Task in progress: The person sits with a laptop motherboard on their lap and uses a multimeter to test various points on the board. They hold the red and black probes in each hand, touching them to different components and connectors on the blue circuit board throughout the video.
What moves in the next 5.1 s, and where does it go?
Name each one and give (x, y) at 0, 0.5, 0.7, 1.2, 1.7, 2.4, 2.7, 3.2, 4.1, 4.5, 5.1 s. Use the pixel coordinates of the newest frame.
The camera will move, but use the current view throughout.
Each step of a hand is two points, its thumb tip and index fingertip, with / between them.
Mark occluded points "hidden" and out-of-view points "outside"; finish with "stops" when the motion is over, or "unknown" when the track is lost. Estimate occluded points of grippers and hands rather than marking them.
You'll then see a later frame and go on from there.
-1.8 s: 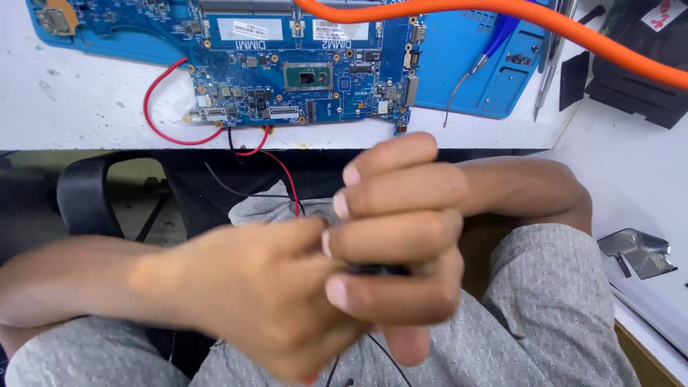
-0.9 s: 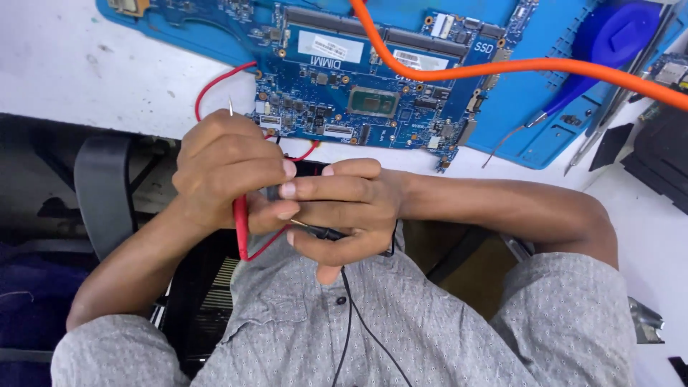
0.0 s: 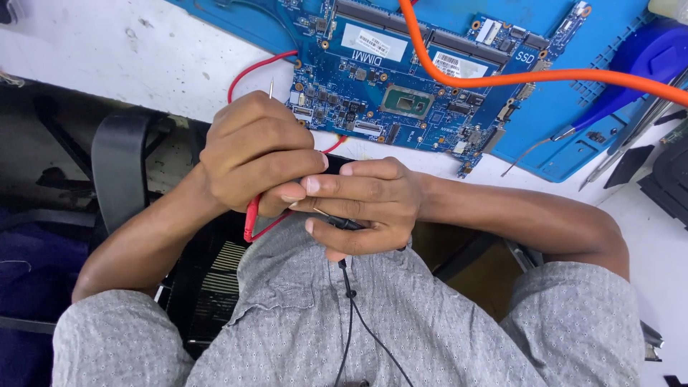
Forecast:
red multimeter probe: (255, 200) (249, 202) (250, 202) (250, 202) (252, 200) (251, 196) (256, 193) (266, 190) (266, 191) (266, 191) (261, 200)
black multimeter probe: (347, 224) (345, 223) (346, 221) (345, 219) (344, 216) (343, 211) (349, 210) (355, 204) (353, 202) (352, 201) (353, 207)
left hand: (297, 194)/(323, 161) (293, 188)/(318, 161) (291, 189)/(319, 161) (290, 191)/(322, 160) (295, 183)/(322, 154) (290, 174)/(318, 152) (299, 176)/(323, 153) (323, 170)/(328, 154) (327, 174)/(326, 153) (326, 174)/(327, 153) (310, 175)/(327, 156)
right hand: (330, 259)/(314, 227) (325, 259)/(311, 225) (323, 253)/(309, 224) (322, 252)/(310, 220) (321, 250)/(311, 218) (323, 250)/(308, 215) (333, 254)/(312, 216) (345, 251)/(317, 209) (342, 244)/(316, 207) (344, 242)/(316, 206) (347, 255)/(318, 214)

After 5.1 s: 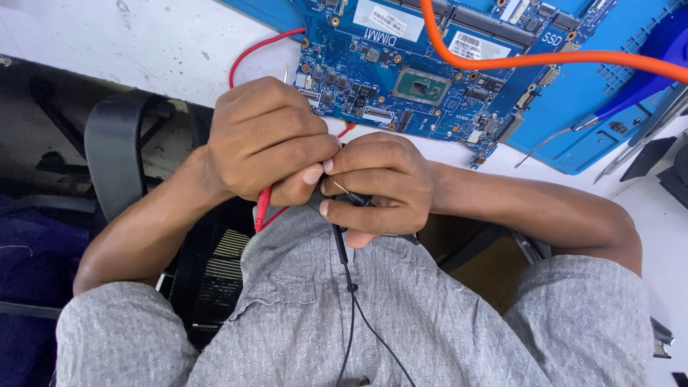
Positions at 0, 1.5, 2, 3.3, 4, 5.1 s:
red multimeter probe: (265, 193) (264, 196) (226, 191) (213, 180) (274, 197) (312, 202)
black multimeter probe: (361, 201) (366, 197) (375, 197) (363, 196) (381, 194) (349, 214)
left hand: (318, 168)/(335, 146) (320, 183)/(327, 164) (273, 202)/(312, 200) (227, 210)/(299, 207) (288, 236)/(328, 149) unknown
right hand: (355, 251)/(325, 207) (362, 253)/(327, 201) (335, 221)/(321, 174) (314, 195)/(317, 171) (341, 196)/(326, 168) (301, 206)/(283, 200)

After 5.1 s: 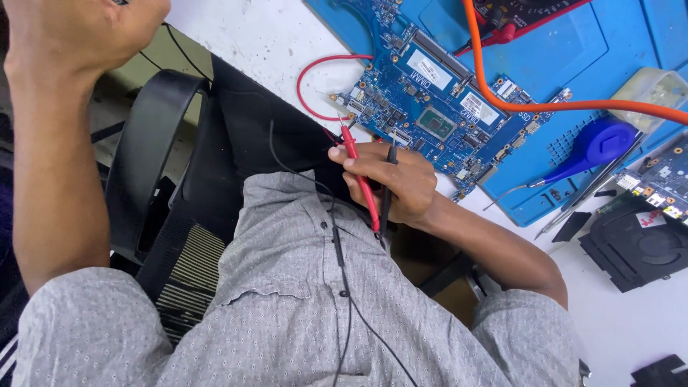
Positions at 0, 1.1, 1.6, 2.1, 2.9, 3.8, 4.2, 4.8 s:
red multimeter probe: (360, 175) (343, 183) (341, 177) (351, 168) (359, 151) outside outside outside
black multimeter probe: (388, 190) (362, 166) (360, 165) (366, 171) (372, 185) (397, 183) (392, 182) (388, 181)
right hand: (345, 180)/(342, 165) (336, 181)/(322, 176) (338, 178)/(322, 174) (351, 175)/(329, 181) (335, 178)/(326, 175) (354, 177)/(360, 152) (352, 184)/(349, 161) (351, 189)/(343, 170)

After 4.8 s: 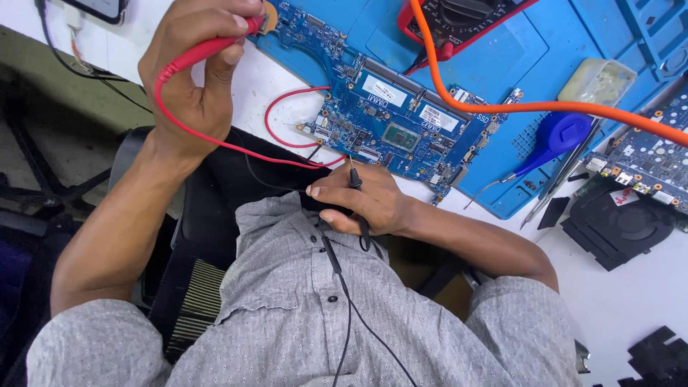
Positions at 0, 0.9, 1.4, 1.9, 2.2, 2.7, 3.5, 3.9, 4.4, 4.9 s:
red multimeter probe: (209, 48) (219, 35) (232, 27) (241, 13) (238, 15) (234, 17) (234, 23) stops
black multimeter probe: (359, 200) (396, 268) (435, 196) (557, 182) (539, 180) stops
left hand: (233, 42)/(243, 26) (249, 31)/(255, 14) (268, 30)/(261, 13) (274, 19)/(267, 3) (270, 22)/(261, 13) (277, 16)/(266, 6) (281, 21)/(273, 8) (279, 27)/(274, 15) stops
right hand: (325, 213)/(315, 196) (378, 288)/(299, 237) (416, 172)/(433, 153) (548, 151)/(533, 139) (527, 151)/(514, 143) (522, 143)/(508, 141) (523, 145)/(512, 137) (524, 147)/(516, 132) stops

